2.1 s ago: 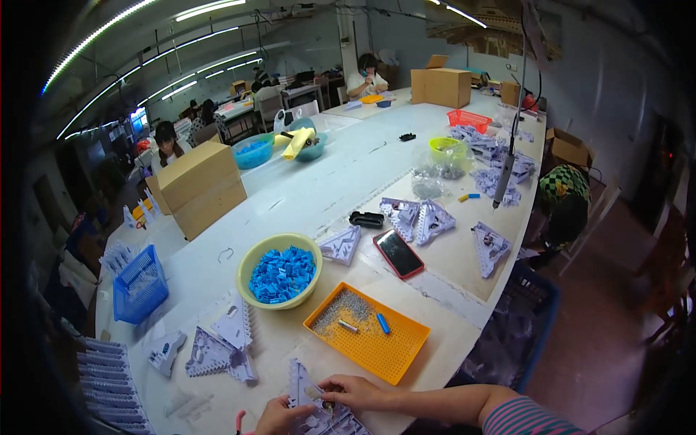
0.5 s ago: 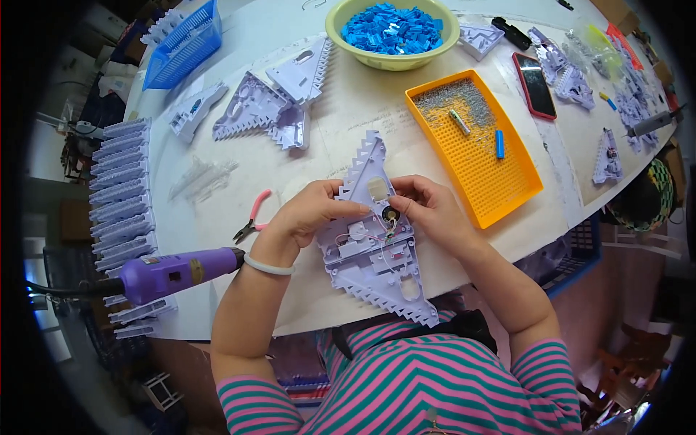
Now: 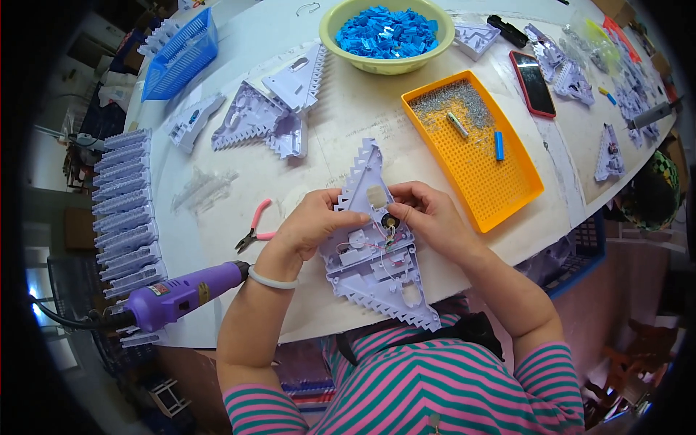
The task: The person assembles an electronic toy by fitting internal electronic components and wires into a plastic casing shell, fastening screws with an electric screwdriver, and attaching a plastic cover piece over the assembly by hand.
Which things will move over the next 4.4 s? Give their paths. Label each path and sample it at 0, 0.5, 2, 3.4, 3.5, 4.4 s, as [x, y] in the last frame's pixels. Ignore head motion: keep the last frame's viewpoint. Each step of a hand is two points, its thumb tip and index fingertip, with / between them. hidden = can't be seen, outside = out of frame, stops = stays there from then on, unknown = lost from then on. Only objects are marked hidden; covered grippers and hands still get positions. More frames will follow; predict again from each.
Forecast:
left hand: [367, 222]/[369, 207] [367, 223]/[369, 206] [368, 221]/[370, 206] [340, 253]/[333, 236] [342, 259]/[335, 242] [327, 283]/[318, 271]
right hand: [388, 210]/[386, 194] [387, 210]/[384, 194] [390, 206]/[387, 193] [464, 124]/[469, 114] [463, 127]/[468, 118] [456, 256]/[462, 251]

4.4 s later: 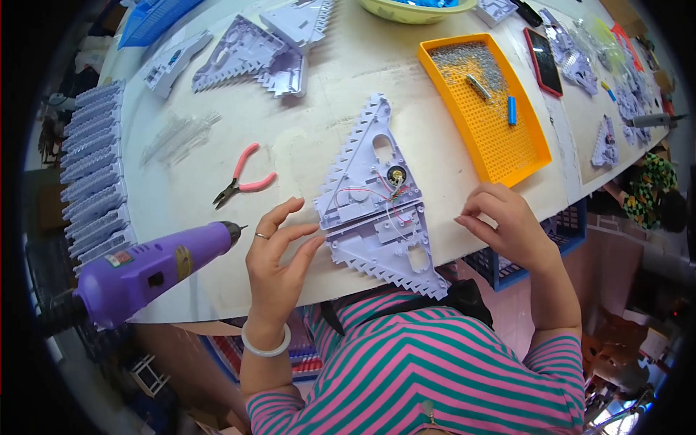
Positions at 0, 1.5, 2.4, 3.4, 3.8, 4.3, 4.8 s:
lavender triangular toothed cover: [300, 20] [300, 20] [302, 16] outside [369, 62] [355, 85] [336, 96]
left hand: [320, 244]/[311, 230] [242, 393]/[240, 371] [360, 287]/[358, 268] [313, 164]/[303, 136] [286, 116]/[288, 93] [310, 121]/[317, 100] [295, 132]/[301, 111]
right hand: [464, 220]/[471, 215] [475, 125]/[477, 120] [314, 54]/[311, 45] [362, 27]/outside [440, 51]/[437, 26] [457, 54]/[448, 35] [433, 72]/[433, 48]

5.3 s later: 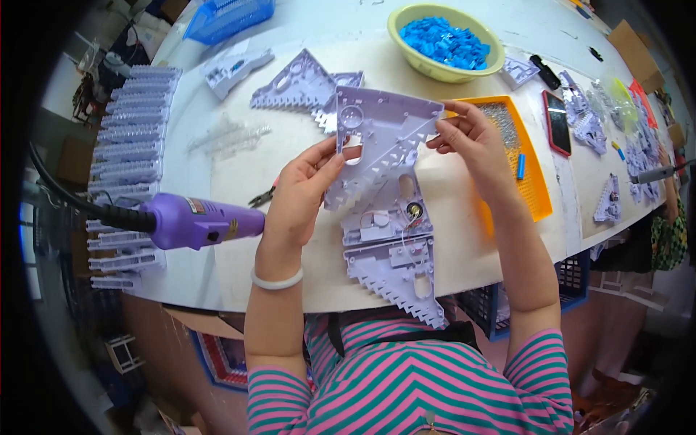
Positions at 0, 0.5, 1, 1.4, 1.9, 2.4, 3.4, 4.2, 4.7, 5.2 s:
lavender triangular toothed cover: [377, 132] [366, 144] [327, 70] [350, 59] stops
clear toothed plastic strip: [238, 140] [238, 140] [238, 140] [238, 140] [233, 153] [261, 145] [350, 150] [377, 142] [335, 169] [333, 171]
small blue plastic trigger piece: hidden hidden hidden hidden hidden hidden hidden [435, 116] [411, 173] [406, 191]
left hand: [341, 157]/[348, 140] [331, 169]/[337, 153] [326, 83]/[328, 77] [246, 141]/[252, 125] [247, 151]/[252, 128] [270, 160]/[282, 146] [348, 165]/[358, 144] [393, 144]/[397, 130] [391, 175]/[393, 162] [383, 193]/[383, 176]
right hand: [439, 123]/[437, 105] [428, 135]/[422, 117] [439, 164]/[433, 147] [425, 179]/[417, 161] [444, 177]/[437, 163] [517, 129]/[511, 122] [448, 67]/[446, 63] [439, 107]/[438, 117] [420, 171]/[418, 165] [416, 193]/[412, 186]

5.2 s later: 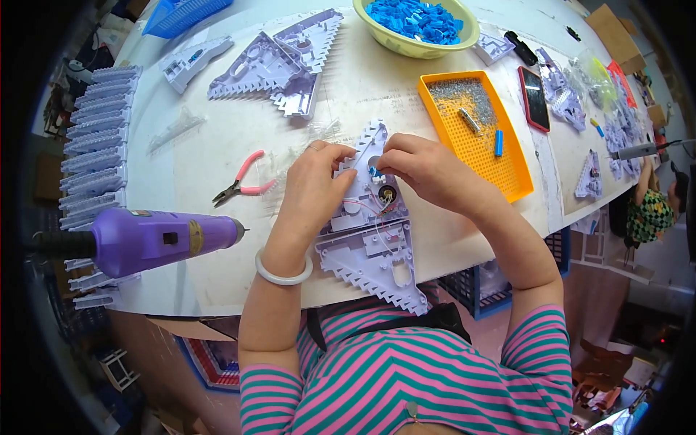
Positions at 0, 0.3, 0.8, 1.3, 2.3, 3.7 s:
left hand: [351, 175]/[351, 157] [351, 175]/[351, 155] [351, 175]/[353, 155] [366, 179]/[367, 168] [373, 185]/[376, 173] [377, 183]/[379, 181]
right hand: [387, 173]/[382, 166] [394, 172]/[382, 167] [399, 174]/[381, 169] [390, 179]/[380, 170] [391, 176]/[392, 171] [393, 182]/[394, 174]

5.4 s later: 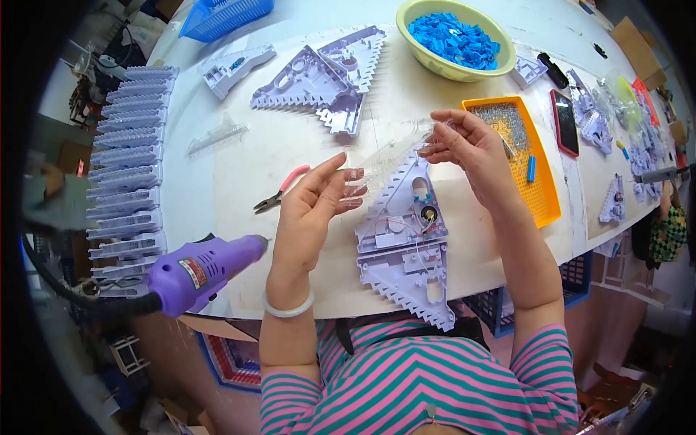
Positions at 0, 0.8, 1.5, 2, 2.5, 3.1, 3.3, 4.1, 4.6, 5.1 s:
clear toothed plastic strip: [389, 157] [392, 167] [393, 188] [391, 188] [391, 190] [393, 190] stops
left hand: [342, 179]/[344, 158] [350, 217]/[332, 201] [387, 254]/[383, 246] [380, 253]/[368, 238] [386, 252]/[376, 226] [387, 251]/[378, 220] [383, 247]/[375, 219] [375, 242]/[373, 219] [376, 235]/[375, 215] [374, 238]/[373, 211]
right hand: [439, 126]/[430, 117] [449, 134]/[435, 124] [428, 141]/[425, 128] [429, 141]/[422, 135] [430, 140]/[425, 137] [425, 143]/[427, 147] stops

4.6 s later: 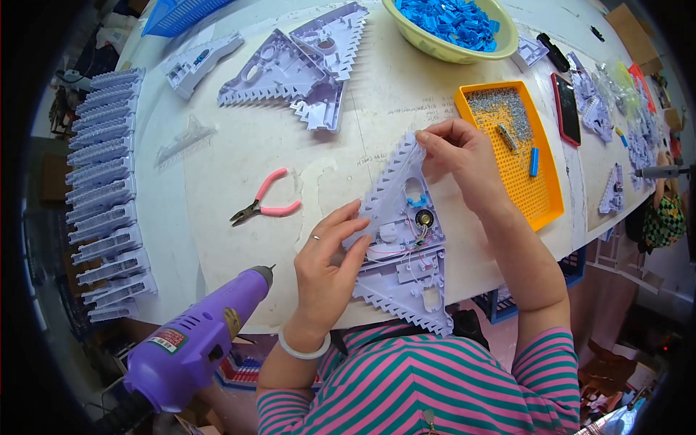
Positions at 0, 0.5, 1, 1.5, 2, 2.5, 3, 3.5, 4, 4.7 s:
left hand: [366, 243]/[364, 223] [364, 247]/[361, 218] [368, 252]/[363, 228] [369, 247]/[363, 226] [365, 244]/[368, 216] [363, 247]/[363, 216] [364, 245]/[366, 217] [372, 249]/[368, 214] [372, 247]/[371, 213] [375, 260]/[374, 224]
right hand: [418, 137]/[422, 141] [417, 139]/[421, 141] [421, 137]/[422, 141] [419, 138]/[421, 141] [410, 141]/[413, 141] [407, 141]/[412, 144] [406, 140]/[411, 145] [402, 146]/[407, 151] [402, 151]/[413, 154] [407, 252]/[406, 231]

